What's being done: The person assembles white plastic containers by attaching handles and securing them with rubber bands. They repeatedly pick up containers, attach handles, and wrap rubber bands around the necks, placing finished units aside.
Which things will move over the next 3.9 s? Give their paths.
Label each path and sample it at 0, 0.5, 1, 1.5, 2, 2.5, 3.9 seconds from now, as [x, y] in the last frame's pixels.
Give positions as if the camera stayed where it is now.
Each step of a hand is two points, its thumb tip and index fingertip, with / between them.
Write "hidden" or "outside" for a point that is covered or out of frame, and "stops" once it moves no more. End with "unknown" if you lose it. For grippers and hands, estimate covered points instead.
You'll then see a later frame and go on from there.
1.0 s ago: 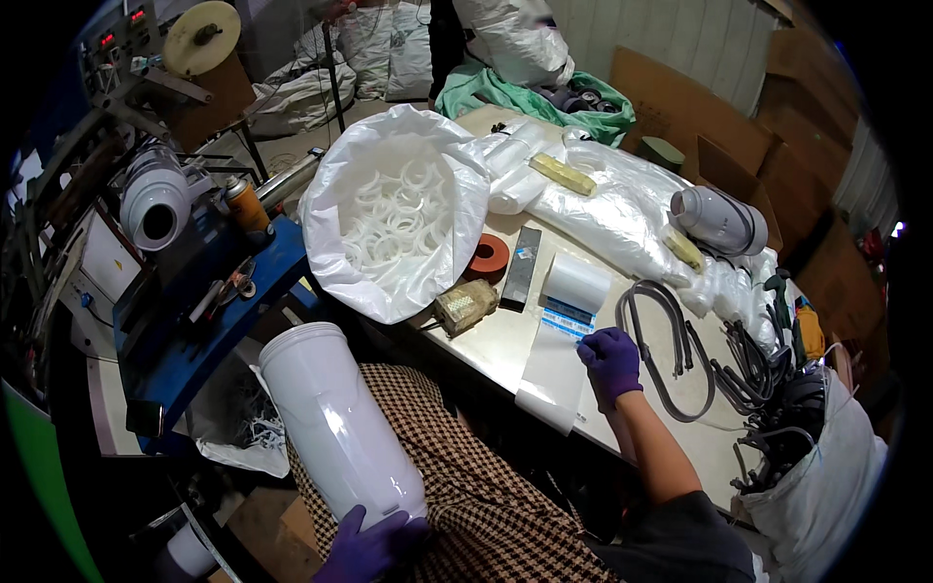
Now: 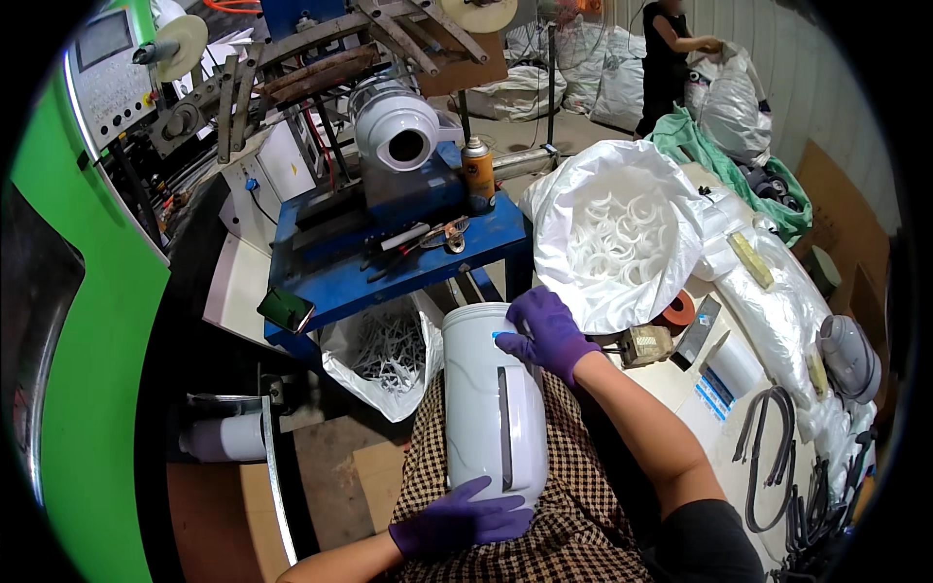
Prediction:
white plastic jug body: [493, 408] [415, 403] [297, 273] [394, 103] [399, 121] stops
white plastic jug body with logo: [394, 124] [394, 124] [549, 398] [565, 436] [576, 435] [510, 421] [481, 441]
grey curved plastic handle: [776, 392] [776, 392] [776, 392] [776, 392] [776, 392] [776, 392] [461, 196]
left hand: [488, 512]/[518, 507] [390, 507]/[360, 467] [287, 398]/[245, 358] [422, 167]/[435, 144] [531, 417]/[541, 383] [466, 295]/[475, 284] [442, 331]/[454, 275]
right hand: [506, 337]/[514, 323] [439, 266]/[444, 210] [625, 418]/[647, 420] [631, 396]/[623, 366] [610, 295]/[636, 262] [753, 381]/[775, 370] [541, 292]/[526, 300]

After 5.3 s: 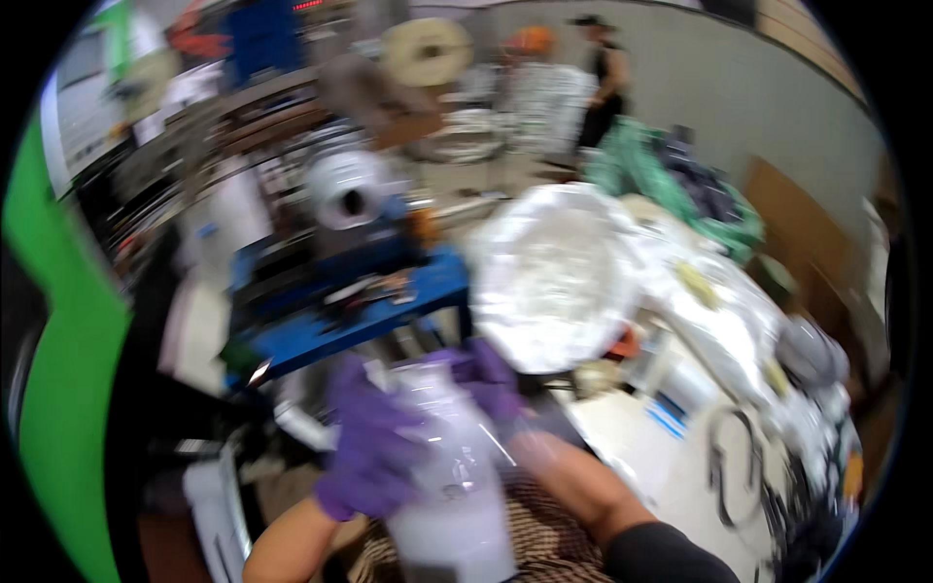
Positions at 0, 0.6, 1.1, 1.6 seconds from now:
white plastic jug body with logo: [449, 474] [636, 293] [773, 311] [773, 311]
left hand: [408, 455]/[414, 421] [379, 496]/[371, 462] [468, 476]/[468, 468] [461, 479]/[460, 468]
right hand: [470, 350]/[434, 353] [734, 344]/[711, 320] [714, 366]/[705, 358] [457, 474]/[457, 448]

